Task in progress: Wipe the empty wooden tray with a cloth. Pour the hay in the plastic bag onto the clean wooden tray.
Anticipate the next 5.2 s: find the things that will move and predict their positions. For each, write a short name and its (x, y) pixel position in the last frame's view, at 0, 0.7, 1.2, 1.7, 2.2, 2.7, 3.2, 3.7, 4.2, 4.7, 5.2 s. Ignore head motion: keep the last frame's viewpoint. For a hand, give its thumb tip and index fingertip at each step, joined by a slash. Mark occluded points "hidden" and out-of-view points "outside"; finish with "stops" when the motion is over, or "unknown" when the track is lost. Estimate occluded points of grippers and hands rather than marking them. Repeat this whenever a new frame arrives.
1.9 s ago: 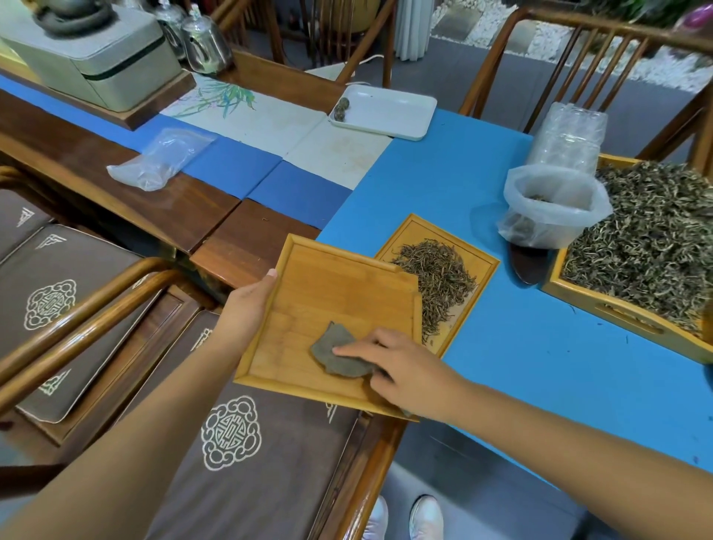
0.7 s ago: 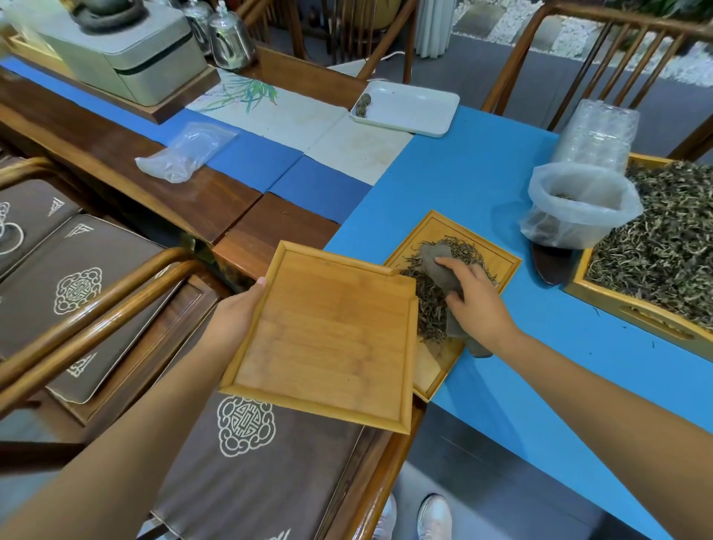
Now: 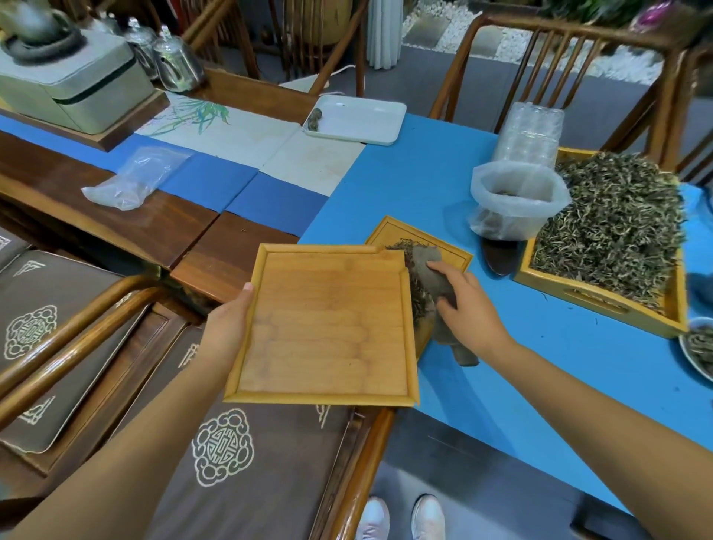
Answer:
square wooden tray: (326, 325) (528, 341) (542, 379) (547, 386) (543, 387) (535, 389) stops
grey-brown cloth: (438, 292) (693, 399) outside outside (706, 436) (701, 436) outside stops
translucent plastic bag with rolled rim: (516, 202) (516, 202) (516, 202) (516, 202) (516, 202) (516, 202) (516, 202) (516, 202) (509, 196) (522, 191) (575, 244)
small batch of hay (dried tea strands): (507, 194) (507, 194) (507, 194) (507, 194) (507, 194) (507, 194) (507, 194) (507, 194) (510, 200) (521, 190) hidden
left hand: (248, 279)/(258, 302) (466, 267)/(476, 309) (502, 311)/(495, 345) (507, 323)/(497, 353) (502, 333)/(502, 352) (497, 333)/(483, 328) (492, 290)/(483, 274) (465, 233)/(456, 210) (473, 212)/(469, 215) (480, 202)/(471, 208) (521, 248)/(509, 258)
right hand: (439, 294)/(428, 259) (670, 394)/(674, 350) outside (699, 432)/(704, 391) (686, 430)/(692, 392) (680, 429)/(686, 393) (663, 360)/(673, 334) (576, 269)/(574, 243) (530, 229)/(536, 227) (545, 219)/(544, 227) (601, 276)/(596, 284)

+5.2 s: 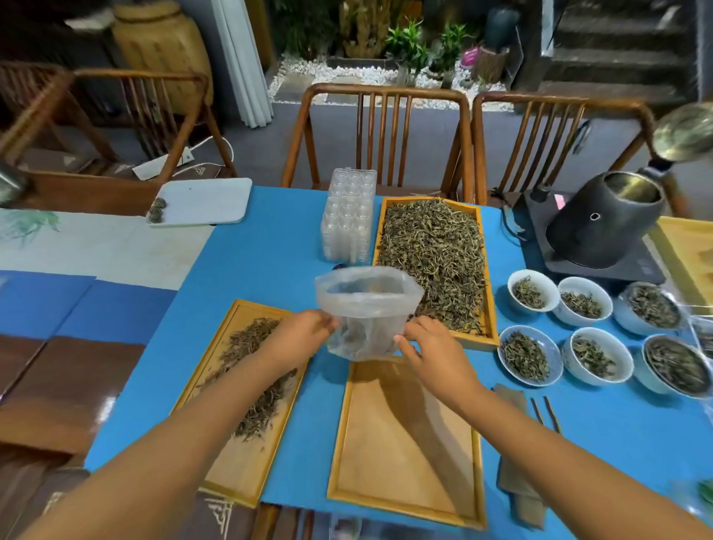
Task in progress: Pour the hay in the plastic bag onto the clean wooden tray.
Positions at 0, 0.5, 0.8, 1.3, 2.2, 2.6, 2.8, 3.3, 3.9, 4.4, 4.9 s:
translucent plastic bag with rolled rim: (368, 312) (403, 431) (405, 467) (407, 473) (409, 429) (413, 419) (416, 413) (418, 399) (407, 349) (390, 286) (382, 287)
left hand: (336, 319)/(334, 327) (366, 433)/(356, 451) (371, 468)/(360, 488) (375, 466)/(367, 490) (375, 419)/(381, 424) (384, 411)/(387, 410) (385, 405)/(388, 403) (385, 407)/(392, 403) (382, 361)/(375, 373) (364, 301)/(362, 300) (361, 297)/(357, 296)
right hand: (396, 334)/(400, 338) (437, 454)/(450, 481) (446, 481)/(461, 509) (450, 472)/(454, 494) (448, 412)/(452, 423) (449, 390)/(458, 400) (450, 381)/(459, 391) (450, 373)/(459, 388) (447, 357)/(447, 362) (420, 303)/(421, 302) (404, 301)/(408, 303)

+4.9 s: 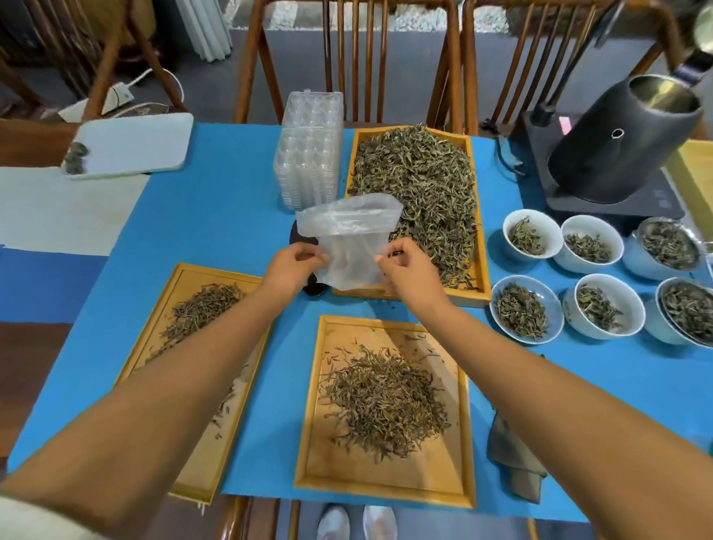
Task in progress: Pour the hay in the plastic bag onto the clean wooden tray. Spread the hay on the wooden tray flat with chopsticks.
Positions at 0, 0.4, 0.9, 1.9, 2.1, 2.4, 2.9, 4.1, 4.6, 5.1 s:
wooden chopsticks (tongs): hidden hidden hidden (555, 391) (493, 408) (421, 437) (406, 424) (371, 451) (374, 465) (366, 474)
left hand: (328, 253)/(323, 251) (311, 254)/(306, 253) (302, 330)/(303, 317) (316, 386)/(312, 355) stops
right hand: (378, 255)/(383, 256) (390, 263)/(399, 259) (498, 337)/(505, 327) (553, 420)/(561, 402) (503, 441)/(504, 412) (446, 473)/(439, 437) (432, 457)/(425, 423) (404, 482)/(394, 461) (406, 500)/(396, 476) (397, 503)/(387, 477)

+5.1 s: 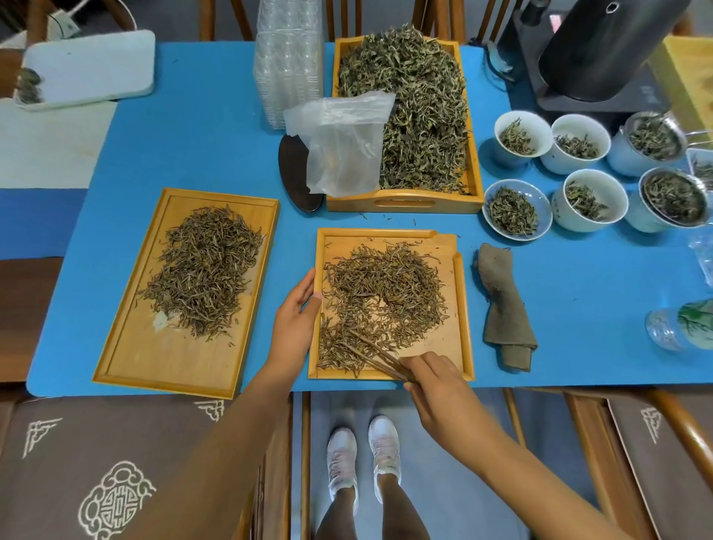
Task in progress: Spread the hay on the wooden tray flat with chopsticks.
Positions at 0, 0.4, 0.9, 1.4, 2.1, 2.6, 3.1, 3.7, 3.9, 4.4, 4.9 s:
wooden chopsticks (tongs): (375, 355) (388, 309) (375, 317) (370, 286) (383, 271) (419, 292) (414, 303) (441, 351) (450, 357) (468, 368) (465, 362)
right hand: (405, 378)/(394, 360) (414, 334)/(409, 320) (403, 339)/(395, 321) (393, 305)/(389, 290) (403, 291)/(400, 276) (437, 318)/(435, 302) (437, 325)/(433, 307) (462, 373)/(452, 350) (468, 378)/(458, 355) (487, 394)/(478, 373) (487, 389)/(480, 368)

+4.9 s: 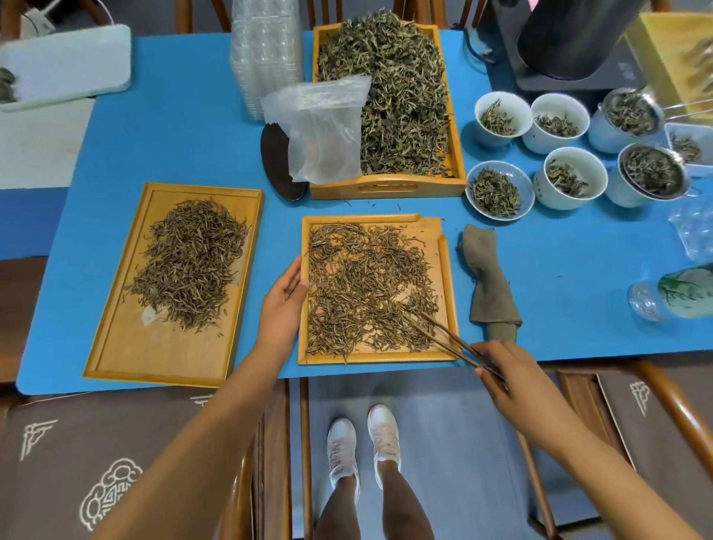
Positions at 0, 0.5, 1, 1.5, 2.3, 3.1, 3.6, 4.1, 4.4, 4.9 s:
wooden chopsticks (tongs): (451, 341) (465, 350) (422, 330) (433, 301) (428, 254) (394, 289) (419, 313) (418, 324) (415, 308) (442, 275)
right hand: (474, 366)/(466, 346) (487, 372)/(479, 352) (443, 347)/(437, 326) (449, 320)/(448, 304) (444, 273)/(448, 261) (417, 307)/(415, 290) (440, 334)/(436, 318) (437, 344)/(433, 326) (437, 331)/(433, 314) (454, 306)/(456, 286)

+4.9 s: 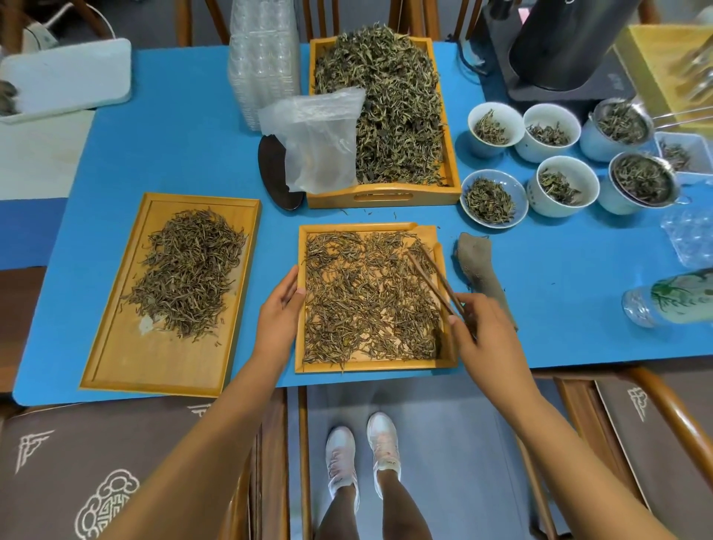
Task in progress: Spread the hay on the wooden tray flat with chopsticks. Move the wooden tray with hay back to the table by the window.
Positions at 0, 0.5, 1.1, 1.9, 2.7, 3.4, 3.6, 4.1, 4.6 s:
square wooden tray: (373, 296) (373, 296) (373, 296) (373, 296) (375, 292) (361, 253) (344, 206) outside hidden
small batch of hay (dried tea strands): (370, 297) (370, 297) (370, 297) (370, 297) (372, 293) (358, 256) (340, 210) outside hidden
wooden chopsticks (tongs): (437, 284) (514, 253) (512, 267) (522, 288) (522, 288) (522, 288) (522, 288) hidden hidden
left hand: (305, 290)/(296, 266) (303, 289)/(295, 266) (302, 289)/(296, 265) (302, 288)/(293, 264) (302, 281)/(297, 265) (266, 236)/(262, 220) (226, 189)/(223, 174) outside unknown
right hand: (450, 314)/(451, 294) (517, 276)/(528, 266) (513, 292)/(523, 283) (464, 281)/(464, 269) (451, 277)/(443, 277) (450, 222)/(445, 237) (450, 165)/(443, 181) outside unknown

